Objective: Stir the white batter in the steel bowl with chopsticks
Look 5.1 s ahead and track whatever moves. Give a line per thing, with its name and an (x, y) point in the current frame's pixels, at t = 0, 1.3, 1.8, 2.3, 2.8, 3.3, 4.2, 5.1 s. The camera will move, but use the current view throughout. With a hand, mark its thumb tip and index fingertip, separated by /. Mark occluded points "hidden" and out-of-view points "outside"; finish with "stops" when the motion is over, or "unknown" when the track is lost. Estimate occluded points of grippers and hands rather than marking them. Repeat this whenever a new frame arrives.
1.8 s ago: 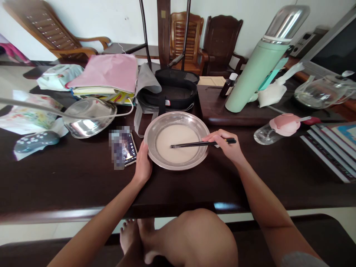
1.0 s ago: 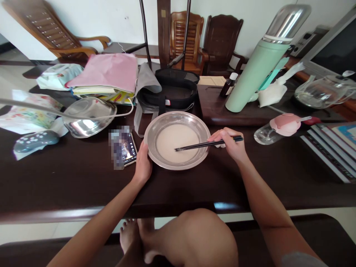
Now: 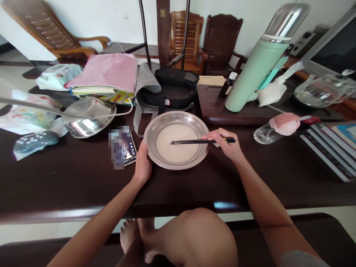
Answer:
pair of black chopsticks: (203, 142) (204, 143) (203, 141) (206, 139) (211, 139) (212, 142) (209, 143) (209, 143)
right hand: (212, 134)/(209, 141) (214, 134)/(210, 142) (212, 135)/(209, 141) (215, 131)/(211, 140) (221, 128)/(216, 139) (222, 128)/(217, 140) (220, 130)/(215, 141) (219, 130)/(215, 142)

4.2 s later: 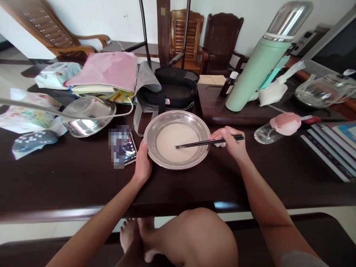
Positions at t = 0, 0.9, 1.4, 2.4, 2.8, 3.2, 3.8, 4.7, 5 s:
right hand: (220, 129)/(215, 141) (220, 130)/(215, 141) (217, 132)/(212, 142) (214, 132)/(211, 140) (214, 133)/(210, 141) (218, 131)/(214, 141) (220, 128)/(215, 139) (220, 129)/(216, 140) (214, 133)/(211, 141)

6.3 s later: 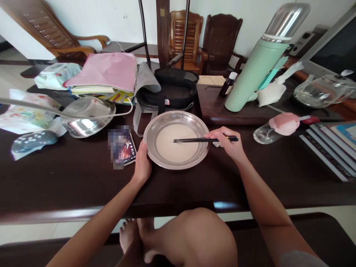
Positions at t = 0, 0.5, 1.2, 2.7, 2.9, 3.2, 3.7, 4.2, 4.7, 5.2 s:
pair of black chopsticks: (206, 140) (209, 139) (203, 143) (213, 143) (203, 144) (208, 145) (202, 143) (203, 142) (207, 140) (210, 141)
right hand: (215, 132)/(211, 140) (218, 129)/(214, 139) (214, 134)/(210, 142) (222, 128)/(218, 141) (214, 134)/(211, 142) (218, 132)/(214, 143) (211, 136)/(209, 143) (211, 136)/(209, 142) (215, 132)/(212, 140) (218, 130)/(215, 140)

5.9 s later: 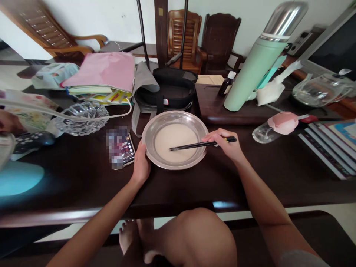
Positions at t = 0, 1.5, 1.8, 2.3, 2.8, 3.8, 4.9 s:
pair of black chopsticks: (203, 145) (207, 139) (201, 142) (205, 139) (211, 140) (206, 144) (210, 141)
right hand: (212, 135)/(210, 143) (214, 131)/(211, 140) (210, 135)/(208, 142) (212, 132)/(210, 140) (220, 127)/(215, 139) (216, 131)/(213, 143) (218, 129)/(214, 141)

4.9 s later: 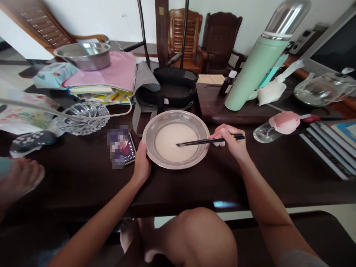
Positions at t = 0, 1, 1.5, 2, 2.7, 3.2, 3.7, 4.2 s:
pair of black chopsticks: (210, 141) (202, 141) (208, 140) (212, 141) (206, 140) (212, 140) (210, 145) (203, 144)
right hand: (218, 129)/(214, 141) (211, 134)/(208, 143) (213, 132)/(210, 141) (216, 130)/(213, 141) (211, 133)/(210, 141) (215, 130)/(213, 140) (214, 131)/(213, 143) (210, 135)/(209, 142)

